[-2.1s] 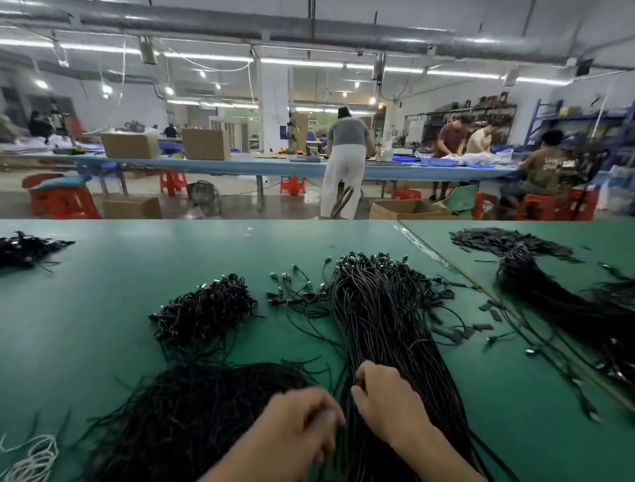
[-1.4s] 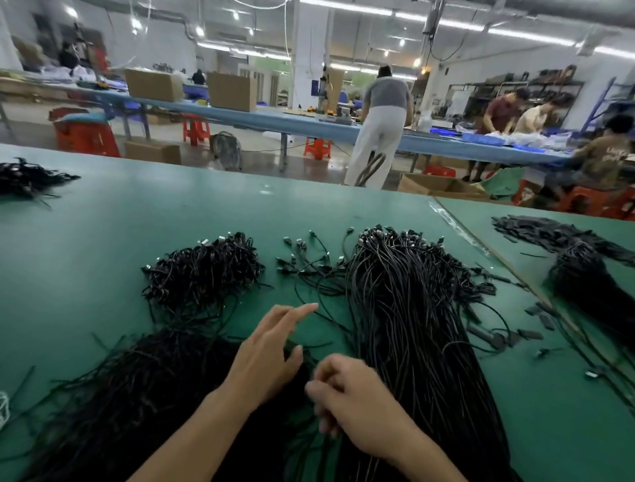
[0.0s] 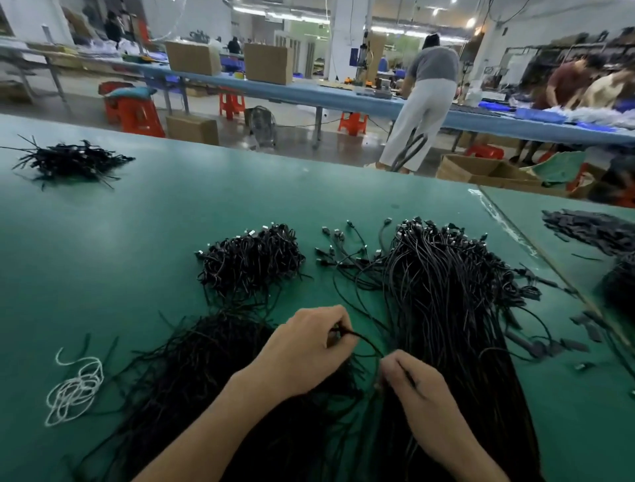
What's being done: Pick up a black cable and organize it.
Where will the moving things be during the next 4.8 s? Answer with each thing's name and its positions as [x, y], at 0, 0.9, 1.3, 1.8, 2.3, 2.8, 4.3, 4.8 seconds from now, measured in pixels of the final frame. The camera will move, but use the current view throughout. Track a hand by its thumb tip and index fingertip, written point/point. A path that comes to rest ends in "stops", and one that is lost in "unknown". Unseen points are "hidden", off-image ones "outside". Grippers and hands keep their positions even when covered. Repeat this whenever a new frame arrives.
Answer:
black USB cable: [359, 338] [312, 389] [312, 387] [354, 407] [308, 382] [352, 392] [355, 419] [325, 412]
left hand: [356, 332]/[343, 342] [320, 320]/[353, 322] [303, 332]/[318, 376] [354, 384]/[349, 437] [304, 312]/[343, 336] [356, 354]/[369, 424] [349, 366]/[339, 425] [326, 349]/[350, 426]
right hand: [382, 357]/[381, 384] [333, 418]/[332, 420] [348, 423]/[333, 409] [359, 408]/[361, 399] [333, 399]/[333, 416] [357, 373]/[353, 378] [357, 387]/[358, 386] [331, 383]/[327, 376]

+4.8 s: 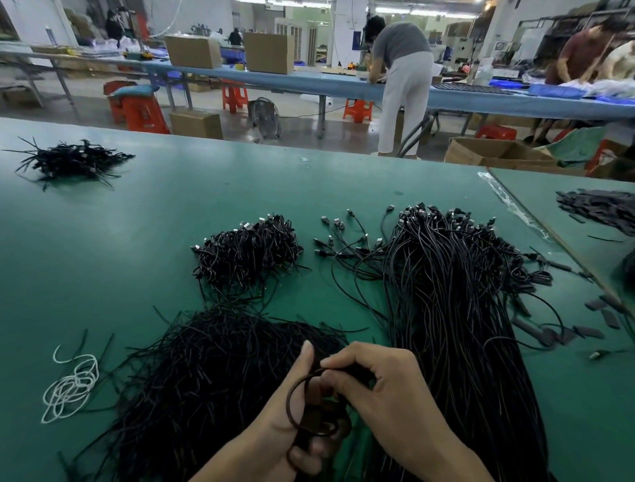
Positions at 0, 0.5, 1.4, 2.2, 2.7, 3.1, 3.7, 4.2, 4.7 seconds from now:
black USB cable: [316, 405] [319, 413] [282, 364] [298, 378] [304, 379] [314, 377] [338, 367] [323, 373] [322, 374]
black twist tie: hidden hidden hidden hidden hidden [349, 386] [345, 360] [328, 363] [327, 373]
left hand: [318, 340]/[343, 419] [339, 395]/[350, 425] [298, 339]/[308, 370] [301, 326]/[303, 394] [294, 323]/[306, 397] [331, 345]/[315, 399] [341, 332]/[336, 383] [327, 333]/[347, 376] [322, 333]/[337, 381]
right hand: [322, 375]/[317, 368] [322, 370]/[315, 364] [335, 361]/[332, 345] [345, 367]/[348, 374] [355, 379]/[357, 387] [355, 378]/[366, 391] [340, 350]/[339, 365] [327, 379]/[315, 376] [328, 379]/[325, 386]

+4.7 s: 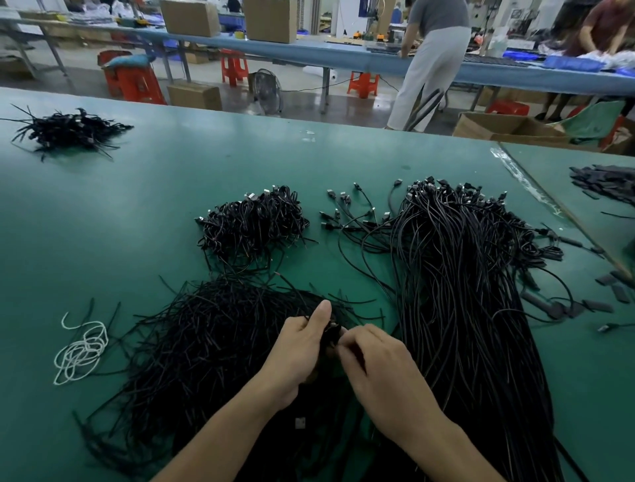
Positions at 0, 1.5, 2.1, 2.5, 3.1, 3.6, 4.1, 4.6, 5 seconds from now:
black USB cable: [330, 340] [326, 338] [320, 332] [322, 339] [323, 357] [326, 352] stops
black twist tie: [335, 339] [333, 323] [325, 335] [332, 337] hidden hidden hidden hidden hidden
left hand: [330, 301]/[345, 348] [328, 306]/[340, 347] [313, 298]/[342, 325] [324, 305]/[347, 329] [333, 304]/[328, 353] [330, 304]/[330, 360] [334, 314]/[315, 352] [323, 294]/[325, 360] [326, 299]/[335, 354]
right hand: [336, 345]/[333, 352] [337, 311]/[328, 321] [330, 335]/[327, 342] [332, 337]/[322, 340] [344, 354]/[333, 358] [334, 336]/[334, 339] [328, 336]/[328, 340] [335, 338]/[331, 343] [333, 338]/[332, 342]

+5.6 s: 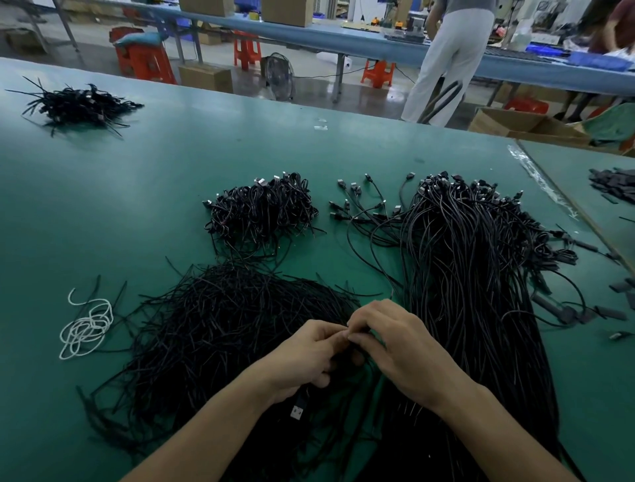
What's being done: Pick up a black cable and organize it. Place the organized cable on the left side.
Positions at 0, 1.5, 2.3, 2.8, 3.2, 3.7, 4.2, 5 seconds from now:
black USB cable: [337, 358] [357, 311] [346, 315] [352, 310] [357, 299] [356, 295] [342, 258] [303, 202]
black twist tie: hidden [367, 304] [355, 310] [360, 311] [361, 314] [350, 305] hidden hidden
left hand: [354, 327]/[365, 353] [349, 306]/[370, 293] [339, 317]/[354, 304] [357, 324]/[354, 280] [371, 332]/[355, 317] [343, 311]/[351, 296] [325, 273]/[329, 270] [311, 213]/[317, 209]
right hand: [350, 334]/[349, 336] [365, 310]/[382, 308] [352, 314]/[371, 322] [361, 312]/[385, 319] [363, 303]/[389, 313] [351, 309]/[375, 315] [359, 311]/[364, 304] [419, 309]/[413, 302]

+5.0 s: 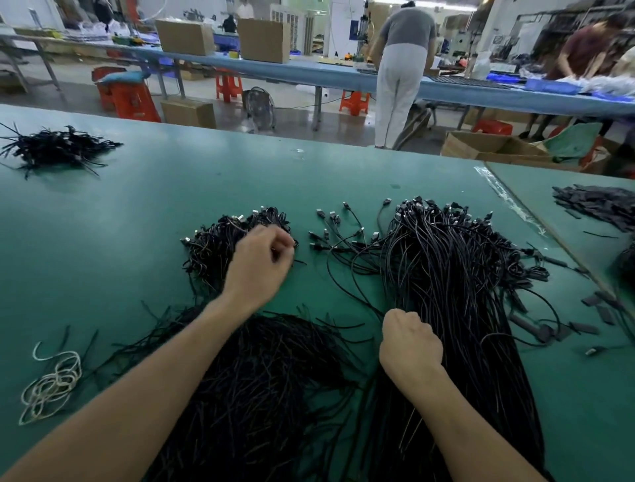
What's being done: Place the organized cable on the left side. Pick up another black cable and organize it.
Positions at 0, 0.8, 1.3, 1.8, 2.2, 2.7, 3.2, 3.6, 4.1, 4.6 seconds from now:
black USB cable: [382, 315] [347, 293] [343, 324] [303, 341] [338, 352] [300, 349] [314, 358] [286, 345] [316, 372] [320, 371]
left hand: [287, 249]/[292, 245] [289, 271]/[255, 287] [334, 303]/[324, 342] [301, 276]/[344, 281] [336, 324]/[343, 362] [291, 282]/[329, 293] [331, 316]/[321, 378] [279, 290]/[313, 287] [334, 338]/[305, 390] [326, 326]/[361, 352]
right hand: [399, 338]/[393, 332] [456, 291]/[444, 311] [351, 332]/[344, 346] [307, 369]/[306, 392] [338, 355]/[342, 359] [313, 372]/[318, 400] [326, 336]/[333, 341] [300, 393]/[298, 406] [324, 365]/[338, 361] [317, 342]/[327, 342]

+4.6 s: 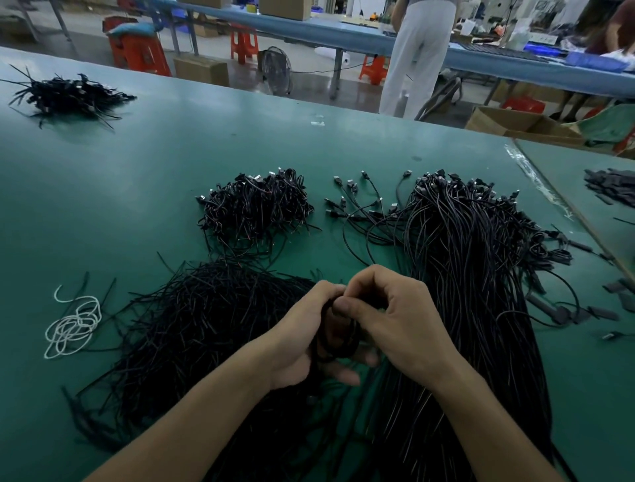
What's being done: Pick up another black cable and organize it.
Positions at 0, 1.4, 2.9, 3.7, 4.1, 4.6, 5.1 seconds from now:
black USB cable: [337, 330] [340, 309] [341, 343] [364, 278] [352, 292] [350, 289] [340, 306]
black twist tie: hidden [352, 301] hidden [364, 287] [356, 300] [354, 301] [342, 311]
left hand: [345, 288]/[379, 315] [341, 278]/[368, 287] [355, 377]/[353, 359] [358, 291]/[350, 272] [323, 275]/[344, 270] [361, 313]/[339, 308] [320, 263]/[341, 278]
right hand: [336, 301]/[347, 302] [350, 307]/[330, 299] [336, 332]/[325, 316] [371, 282]/[363, 297] [356, 299]/[348, 313] [356, 289]/[355, 292] [342, 307]/[341, 318]

